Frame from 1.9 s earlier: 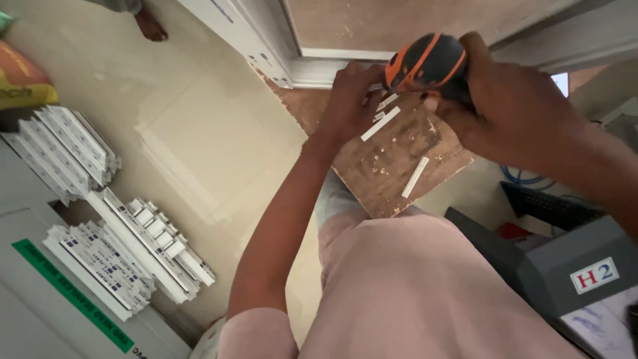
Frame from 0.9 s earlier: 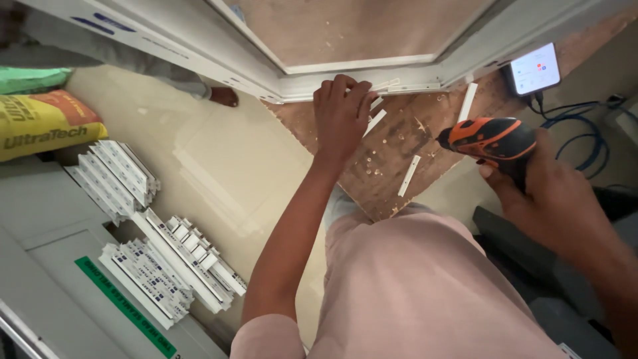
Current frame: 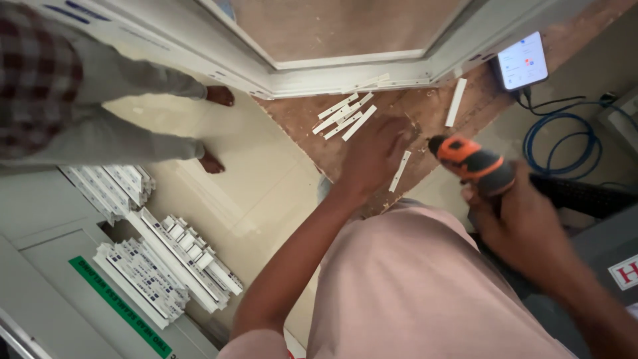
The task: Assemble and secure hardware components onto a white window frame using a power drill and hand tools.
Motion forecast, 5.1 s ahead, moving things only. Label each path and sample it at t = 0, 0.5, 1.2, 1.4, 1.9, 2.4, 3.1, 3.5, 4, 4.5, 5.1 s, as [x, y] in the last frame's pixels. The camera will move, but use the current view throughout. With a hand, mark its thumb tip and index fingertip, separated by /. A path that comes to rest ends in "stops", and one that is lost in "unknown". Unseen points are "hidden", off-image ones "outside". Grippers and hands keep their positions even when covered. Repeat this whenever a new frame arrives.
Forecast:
orange and black cordless drill: [473, 164] [463, 192] [468, 195] [470, 195] [468, 194] [465, 193] [488, 185] [501, 183] [523, 184] [511, 186] [504, 190]
plain white plastic strip: [456, 102] hidden hidden hidden [467, 119] [460, 117] stops
small metal screw: hidden hidden hidden hidden hidden hidden hidden hidden hidden [417, 135] [413, 148]
left hand: [405, 138]/[407, 124] [467, 56]/[467, 31] [464, 66]/[466, 59] [463, 83]/[463, 79] [443, 110]/[445, 104] [405, 123]/[411, 116] [406, 110]/[404, 101] [393, 125]/[391, 116] [395, 122]/[399, 112] [407, 144]/[405, 129] [410, 153]/[409, 146]
right hand: [468, 197]/[496, 178] [461, 221]/[483, 197] [471, 230]/[487, 199] [471, 227]/[488, 199] [470, 228]/[489, 200] [469, 229]/[487, 198] [477, 204]/[500, 175] [480, 202]/[510, 171] [498, 201]/[530, 181] [487, 201]/[513, 180] [483, 207]/[504, 184]

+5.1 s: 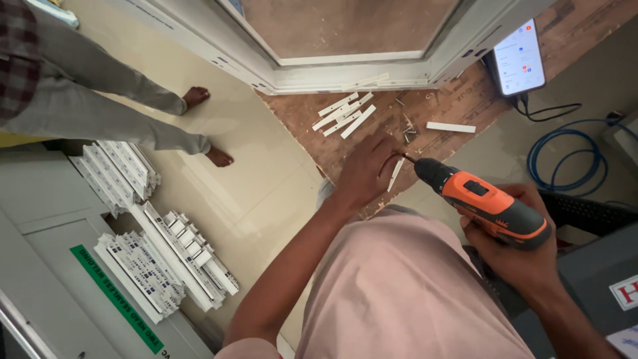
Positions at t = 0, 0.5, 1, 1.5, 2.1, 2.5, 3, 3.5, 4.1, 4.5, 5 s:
orange and black cordless drill: [486, 202] [497, 202] [508, 200] [509, 206] [500, 200] [469, 163] [428, 117] [371, 94] [337, 84] [331, 78] [327, 79]
white plastic strip with holes: [395, 174] [399, 164] [390, 167] [327, 87] [333, 90] [319, 91] [318, 96] [316, 94] [311, 97] [306, 95] [301, 97]
small metal screw: [403, 155] [413, 156] [417, 150] [414, 153] [404, 148] [360, 126] [327, 100] hidden hidden hidden hidden
left hand: [399, 159]/[398, 152] [397, 169]/[391, 153] [382, 175]/[384, 165] [323, 100]/[324, 82] [326, 103]/[333, 80] [321, 99]/[322, 70] [321, 102]/[322, 74] [322, 102]/[320, 73] [322, 103]/[321, 77] [318, 102]/[317, 76] [317, 105]/[316, 79]
right hand: [465, 219]/[487, 197] [470, 217]/[498, 196] [480, 217]/[513, 194] [481, 225]/[512, 207] [470, 217]/[504, 195] [444, 195]/[457, 153] [405, 162]/[411, 125] [365, 137]/[366, 108] [330, 123]/[328, 86] [326, 113]/[340, 75] [323, 113]/[345, 72]

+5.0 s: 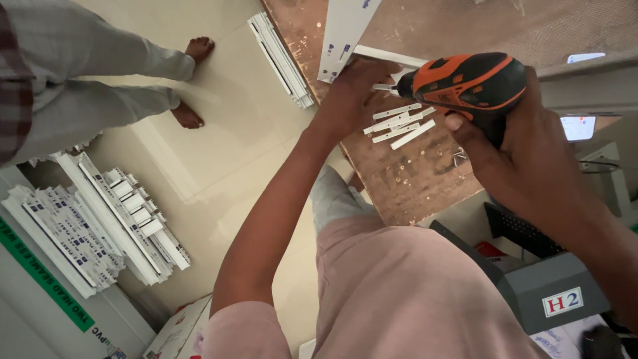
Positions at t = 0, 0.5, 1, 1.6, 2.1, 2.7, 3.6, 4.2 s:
orange and black cordless drill: [466, 85] [462, 79] [459, 76] [451, 74] [456, 67] [445, 66] [443, 70] [437, 67]
right hand: [451, 121]/[486, 83] [448, 115]/[488, 75] [448, 117]/[483, 79] [442, 117]/[478, 76] [446, 113]/[486, 61] [438, 111]/[480, 65] [432, 107]/[476, 67] [432, 102]/[472, 59]

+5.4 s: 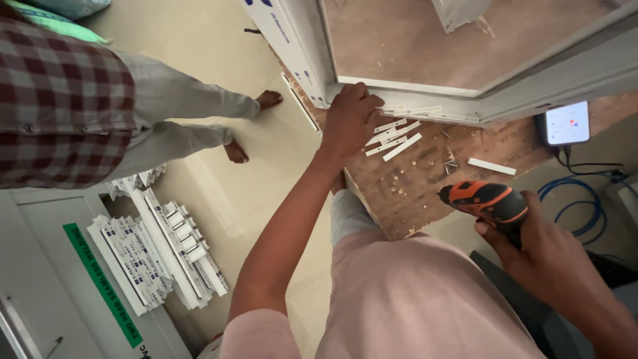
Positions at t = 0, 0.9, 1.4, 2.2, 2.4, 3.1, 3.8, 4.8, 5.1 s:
orange and black cordless drill: [486, 202] [479, 206] [475, 210] [469, 223] [466, 232] [466, 233] [518, 221] [511, 220] [511, 216]
left hand: [379, 113]/[379, 106] [382, 114]/[380, 107] [384, 117]/[383, 109] [400, 126]/[403, 109] [434, 154]/[443, 139] [443, 163]/[448, 151] [424, 174]/[428, 166] [424, 188]/[427, 181] [423, 192]/[432, 175]
right hand: [483, 229]/[513, 216] [471, 231]/[510, 217] [469, 235]/[508, 224] [465, 250]/[494, 227] [463, 264]/[487, 239] [465, 266]/[488, 240] [500, 242]/[500, 215] stops

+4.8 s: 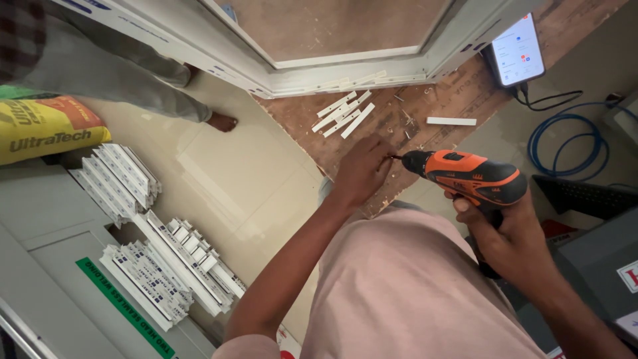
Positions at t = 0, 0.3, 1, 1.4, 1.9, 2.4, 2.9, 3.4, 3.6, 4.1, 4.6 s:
orange and black cordless drill: [469, 176] [468, 172] [459, 166] [453, 165] [445, 168] [435, 170] [433, 172] [428, 171] stops
white plastic strip with holes: [358, 121] [358, 121] [354, 126] [299, 109] [295, 89] [297, 94] [291, 97] [296, 97] stops
small metal screw: [391, 156] [389, 154] [380, 154] [378, 157] [369, 162] [358, 166] [355, 171] [351, 172] [352, 172] stops
left hand: [389, 161]/[390, 154] [387, 165]/[391, 147] [349, 143]/[347, 126] [295, 118]/[297, 107] [284, 107]/[287, 87] [291, 110]/[288, 88] [286, 112]/[279, 90] [296, 106]/[293, 85] [303, 109]/[298, 86] [298, 107]/[288, 85] [303, 105]/[287, 83]
right hand: [458, 203]/[458, 170] [458, 199]/[460, 171] [451, 192]/[445, 167] [447, 192]/[444, 163] [439, 199]/[432, 171] [428, 197]/[426, 166] [426, 199]/[423, 176] [420, 199]/[418, 173] [423, 196]/[417, 172] [424, 196]/[421, 173] [423, 200]/[419, 179]

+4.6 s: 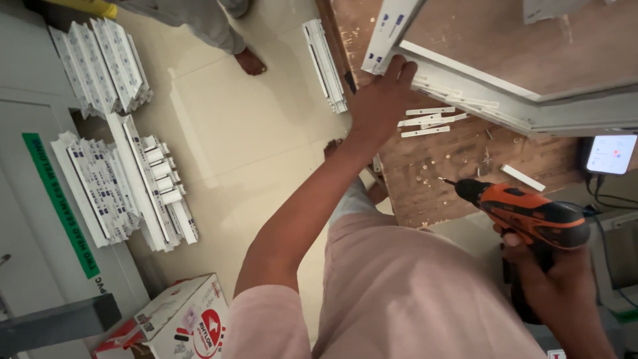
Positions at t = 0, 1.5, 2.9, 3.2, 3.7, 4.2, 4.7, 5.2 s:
orange and black cordless drill: [526, 212] [518, 216] [549, 231] [566, 237] [620, 196] [571, 116] [560, 107] [555, 103]
white plastic strip with holes: [418, 80] [421, 79] [444, 154] stops
small metal screw: [442, 178] [458, 177] [470, 180] [484, 184] hidden hidden hidden hidden
left hand: [409, 92]/[410, 63] [406, 89]/[419, 68] [452, 192]/[474, 176] [455, 185]/[465, 177] [453, 151]/[464, 126] [458, 112]/[470, 91] stops
right hand: [506, 240]/[507, 218] [506, 239]/[544, 229] [527, 248]/[554, 231] [541, 255]/[566, 236] [582, 211]/[615, 189] [538, 145]/[590, 114] [534, 138]/[576, 105] [527, 134]/[572, 105]

